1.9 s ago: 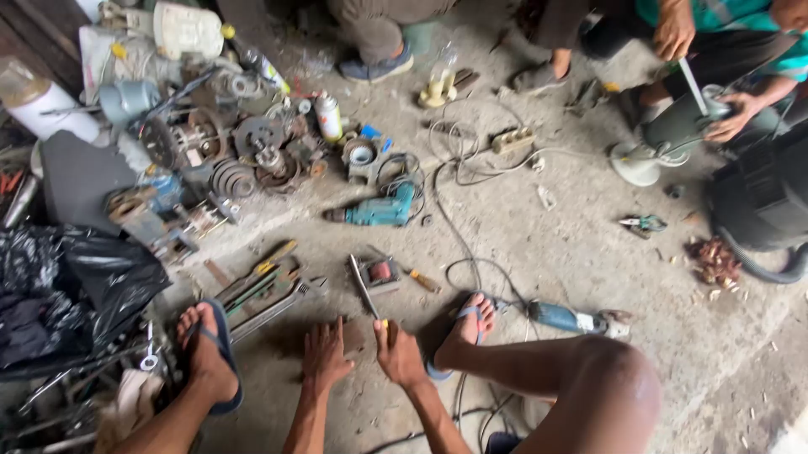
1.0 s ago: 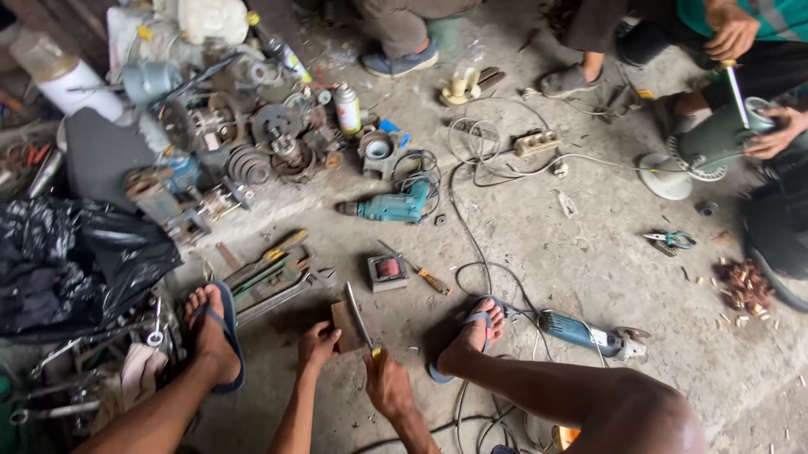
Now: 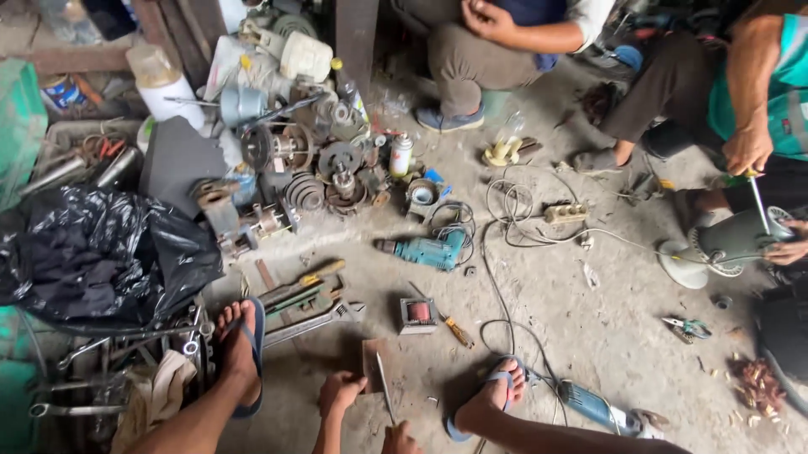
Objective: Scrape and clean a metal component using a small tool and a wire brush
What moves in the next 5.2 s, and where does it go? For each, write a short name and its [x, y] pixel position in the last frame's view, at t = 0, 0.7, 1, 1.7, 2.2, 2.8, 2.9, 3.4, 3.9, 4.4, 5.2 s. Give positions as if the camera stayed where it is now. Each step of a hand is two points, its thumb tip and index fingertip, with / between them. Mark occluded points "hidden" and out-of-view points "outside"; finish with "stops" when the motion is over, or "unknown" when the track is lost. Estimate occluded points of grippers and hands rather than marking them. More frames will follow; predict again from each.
wire brush with yellow handle: [388, 400] [365, 310] [353, 317] [354, 316] [355, 325] [367, 351] [372, 337] [369, 308] [375, 319] [376, 316] [365, 309]
rusty rectangular metal block: [375, 364] [386, 304] [386, 304] [386, 304] [405, 318] [393, 324] [393, 323] [398, 320] [393, 316] [393, 319] [402, 317]
left hand: [245, 315]/[242, 310] [365, 332]/[358, 339] [351, 340]/[341, 333] [346, 342]/[345, 332] [352, 335]/[341, 353] [353, 381]/[353, 373] [355, 364]/[357, 354] [359, 334]/[358, 323] [366, 345]/[361, 329] [372, 343]/[367, 330] [360, 337]/[359, 326]
right hand: [392, 398]/[401, 398] [398, 334]/[398, 331] [445, 336]/[455, 328] [431, 341]/[440, 331] [365, 371]/[388, 341] [377, 366]/[392, 334] [379, 365]/[391, 335] [377, 355]/[391, 325] [388, 327]/[396, 305] [386, 344]/[394, 314] [386, 343]/[397, 322]

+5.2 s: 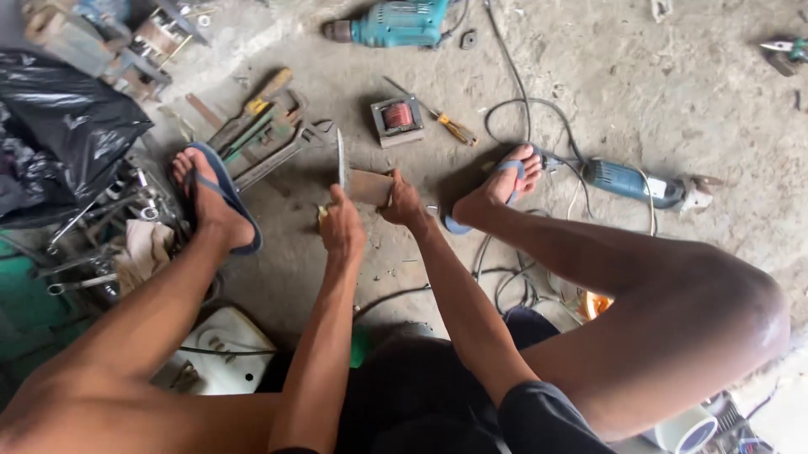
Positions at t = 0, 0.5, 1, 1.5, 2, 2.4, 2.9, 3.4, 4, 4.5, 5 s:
wire brush with yellow handle: [341, 174] [332, 181] [332, 202] [338, 191] [347, 196] [337, 189] [344, 188] [357, 199] [365, 232] [361, 215] [361, 207]
left hand: [342, 207]/[338, 195] [337, 213]/[333, 204] [335, 233]/[332, 224] [339, 225]/[335, 213] [350, 229]/[342, 209] [338, 223]/[334, 210] [344, 219]/[340, 209] [358, 229]/[355, 223] [367, 262]/[360, 256] [364, 247]/[359, 237] [363, 242]/[355, 226]
right hand: [381, 205]/[388, 178] [384, 209]/[390, 182] [384, 210]/[389, 183] [383, 214]/[391, 183] [385, 219]/[394, 186] [384, 214]/[391, 182] [381, 214]/[391, 183] [382, 216]/[390, 186] [383, 221]/[391, 191] [385, 212]/[394, 185] [381, 212]/[392, 182]

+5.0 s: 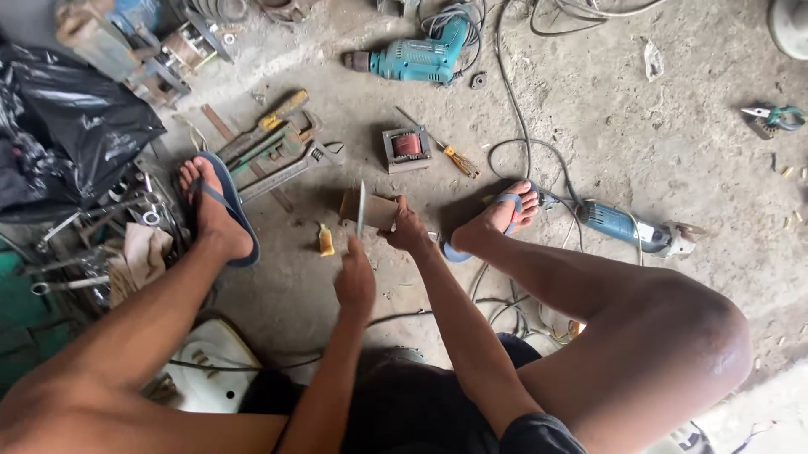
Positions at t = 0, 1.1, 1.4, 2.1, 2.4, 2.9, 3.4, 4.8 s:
wire brush with yellow handle: [360, 223] [356, 200] [358, 196] [375, 246] [371, 195] [375, 215] [369, 237] hidden
left hand: [360, 257]/[353, 241] [359, 240]/[353, 220] [361, 230]/[350, 213] [378, 280]/[369, 265] [370, 226]/[364, 209] [376, 248]/[369, 233] [369, 271]/[364, 255] [315, 174]/[316, 168]
right hand: [379, 229]/[391, 200] [379, 222]/[391, 195] [376, 218]/[391, 190] [379, 233]/[389, 201] [379, 223]/[388, 185] [382, 233]/[392, 195] [381, 232]/[391, 198] [465, 224]/[490, 207]

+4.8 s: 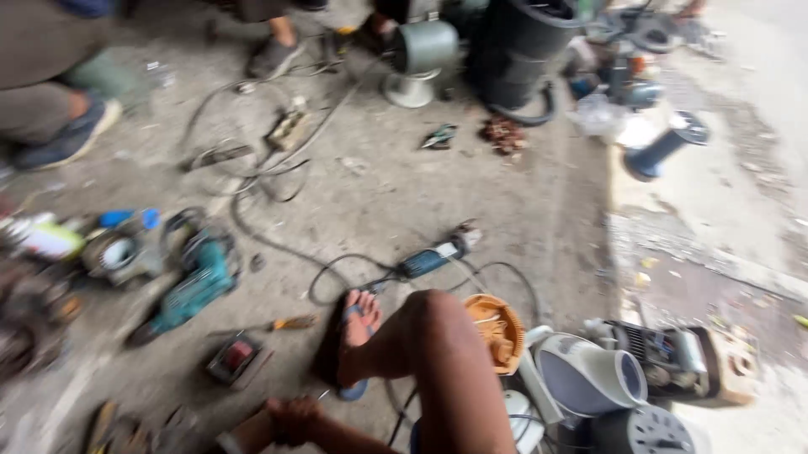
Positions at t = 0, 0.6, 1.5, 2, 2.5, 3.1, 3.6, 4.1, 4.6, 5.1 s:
wire brush with yellow handle: hidden [226, 441] [187, 440] [187, 415] [183, 413] [226, 438] [233, 439] [216, 431] [169, 426] [171, 428]
rusty rectangular metal block: hidden [221, 413] [203, 421] [202, 411] [209, 406] [220, 417] [217, 419] [214, 415] [212, 407] [214, 408]
left hand: [130, 433]/[129, 426] outside outside [210, 436]/[197, 436] [207, 432]/[193, 428] outside outside [237, 453]/[220, 450] [191, 447]/[178, 444] [194, 451]/[184, 448]
right hand: [323, 345]/[329, 317] [248, 421]/[244, 383] [231, 427]/[231, 387] [236, 417]/[233, 376] [237, 415]/[233, 378] [253, 421]/[249, 384] [255, 418]/[244, 384] [249, 417]/[241, 383] [241, 413]/[237, 379] [240, 416]/[241, 377]

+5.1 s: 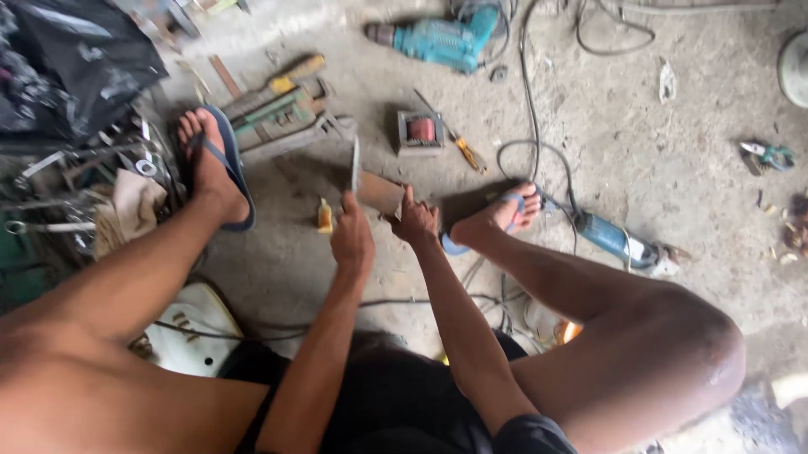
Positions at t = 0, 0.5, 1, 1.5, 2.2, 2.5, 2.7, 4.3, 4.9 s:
wire brush with yellow handle: [353, 180] [349, 194] [364, 218] [293, 196] [290, 192] [275, 189] [285, 180] [357, 183] [447, 212]
small yellow squeeze bottle: [324, 217] [324, 217] [324, 217] [324, 217] [392, 195] [389, 181] [340, 183] [420, 211] [411, 211]
left hand: [353, 213]/[349, 203] [354, 228]/[350, 217] [364, 246]/[358, 238] [315, 215]/[301, 215] [308, 212]/[302, 214] [217, 136]/[260, 146] [307, 204]/[296, 205] [310, 178]/[287, 165] [396, 234]/[394, 203]
right hand: [387, 218]/[410, 192] [390, 222]/[408, 195] [392, 225]/[408, 197] [354, 245]/[370, 235] [388, 209]/[391, 197] [389, 198]/[393, 177] [338, 200]/[331, 187] [404, 224]/[417, 218] [442, 232]/[434, 244]

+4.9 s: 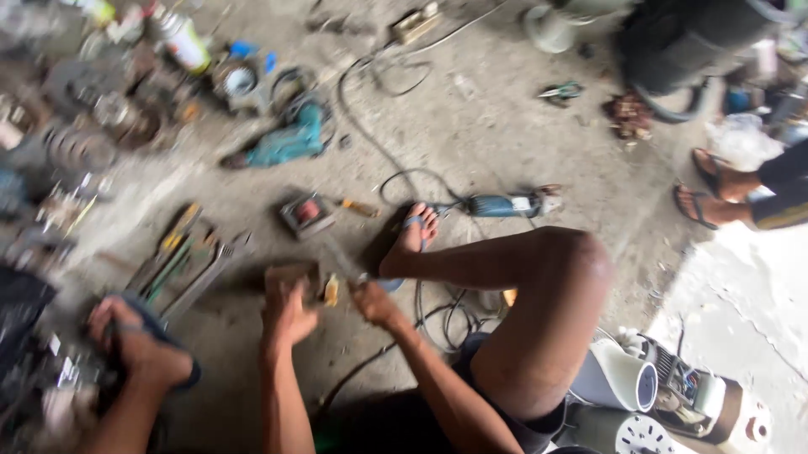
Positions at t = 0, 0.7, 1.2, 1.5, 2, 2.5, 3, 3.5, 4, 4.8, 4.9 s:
wire brush with yellow handle: [352, 270] [350, 264] [321, 303] [305, 282] [286, 274] [296, 283] [301, 287] [303, 288] [299, 291] [281, 261] [289, 278]
rusty rectangular metal block: [293, 280] [294, 285] [298, 303] [301, 299] [297, 298] [299, 304] [298, 304] [299, 304] [298, 303] [299, 292] [303, 299]
left hand: [321, 311]/[307, 285] [303, 307]/[272, 290] [287, 314]/[277, 316] [296, 326]/[281, 318] stops
right hand: [356, 288]/[357, 301] [357, 292]/[374, 300] [336, 324]/[348, 318] [315, 308]/[326, 291] [307, 300]/[305, 281] [314, 315]/[316, 293] [318, 320]/[319, 299] [317, 319]/[318, 297] [313, 322]/[318, 301] [301, 297]/[306, 277] [303, 308]/[311, 291]

